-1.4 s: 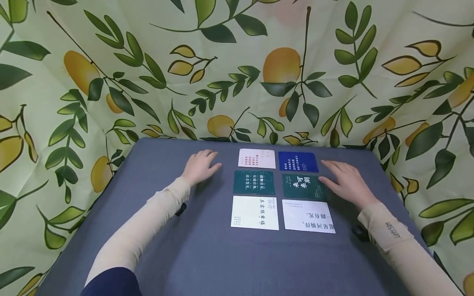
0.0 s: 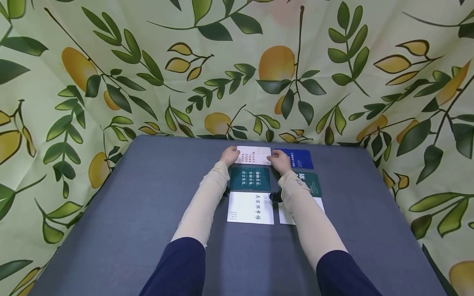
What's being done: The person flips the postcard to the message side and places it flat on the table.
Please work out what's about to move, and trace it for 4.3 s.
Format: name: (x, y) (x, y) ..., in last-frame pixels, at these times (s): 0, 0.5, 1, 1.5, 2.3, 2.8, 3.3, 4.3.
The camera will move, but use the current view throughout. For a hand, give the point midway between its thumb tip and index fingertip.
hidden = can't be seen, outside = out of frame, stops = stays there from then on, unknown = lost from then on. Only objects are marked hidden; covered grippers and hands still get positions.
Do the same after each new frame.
left hand: (240, 148) (241, 149) (240, 143) (242, 141) (241, 147) (237, 156) (237, 162) (237, 162)

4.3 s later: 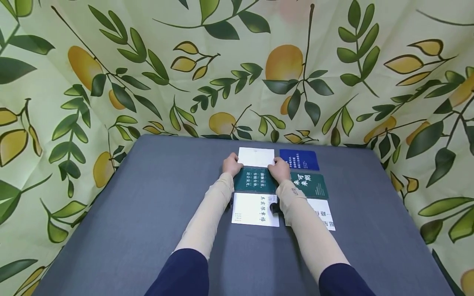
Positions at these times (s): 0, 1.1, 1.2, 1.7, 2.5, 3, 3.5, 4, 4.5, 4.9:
blue postcard: (299, 160) (299, 160) (299, 160) (299, 160) (301, 161) (303, 155) (303, 151) (301, 150) (301, 155) (303, 156)
left hand: (242, 163) (274, 146) (275, 146) (279, 149) unknown
right hand: (276, 162) (323, 151) (326, 153) (332, 153) (330, 158) (331, 153) (326, 151) (325, 153) (323, 159) (324, 163)

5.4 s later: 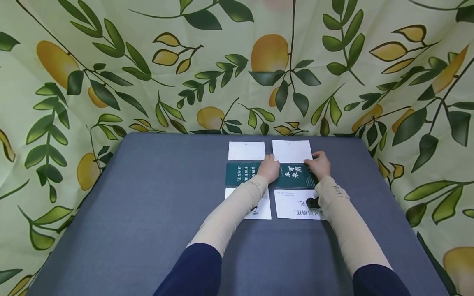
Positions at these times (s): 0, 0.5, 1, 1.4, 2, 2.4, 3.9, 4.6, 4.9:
teal postcard with small text: (244, 173) (244, 173) (244, 173) (244, 173) (244, 173) (249, 176) (251, 161) stops
left hand: (280, 166) (283, 163) (284, 156) (264, 153) (240, 169) (235, 170) (235, 158) (233, 163) (232, 165)
right hand: (314, 158) (311, 160) (305, 147) (290, 149) (273, 174) (272, 175) (273, 164) stops

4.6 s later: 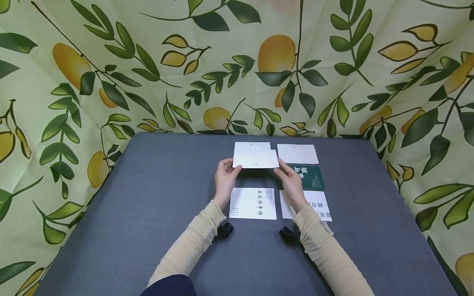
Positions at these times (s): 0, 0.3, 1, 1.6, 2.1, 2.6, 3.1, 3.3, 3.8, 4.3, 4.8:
teal postcard with small text: (256, 159) (254, 160) (252, 172) stops
dark green postcard with large characters: (307, 178) (307, 178) (307, 178) (307, 178) (307, 178) (307, 178) (301, 178) (301, 177) (301, 178) (305, 170) (307, 164)
left hand: (239, 163) (238, 165) (240, 179) (240, 180) (237, 174) (263, 167) (288, 174) (287, 171) (281, 168) (286, 162) (288, 159)
right hand: (280, 164) (277, 166) (274, 175) (273, 178) (274, 175) (292, 167) (321, 171) (324, 172) (327, 173) (334, 164) (337, 162)

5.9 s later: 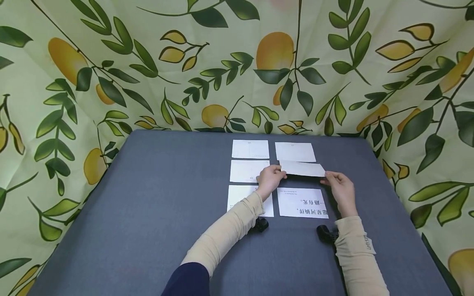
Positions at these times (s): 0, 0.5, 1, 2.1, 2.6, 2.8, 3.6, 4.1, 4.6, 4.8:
white postcard with green text: (241, 195) (241, 195) (241, 195) (241, 195) (241, 195) (241, 195) (247, 202) (246, 201) (249, 195) (250, 194)
left hand: (287, 170) (287, 182) (285, 184) (282, 175) (266, 172) (257, 177) (236, 196) stops
right hand: (330, 173) (328, 180) (327, 183) (329, 182) (310, 175) (300, 178) (274, 199) (273, 201) (274, 199) (275, 198)

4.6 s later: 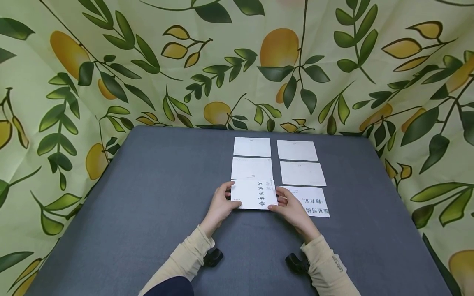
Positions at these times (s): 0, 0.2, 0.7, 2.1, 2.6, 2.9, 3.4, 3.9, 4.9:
white postcard with green text: (254, 194) (255, 193) (255, 189) (254, 178) (253, 183) (252, 188) (252, 198) stops
left hand: (239, 195) (238, 195) (235, 188) (231, 177) (232, 184) (235, 190) (238, 196) (237, 197) (257, 198)
right hand: (276, 198) (277, 196) (280, 188) (284, 179) (282, 184) (276, 190) (275, 199) (273, 198) (283, 195)

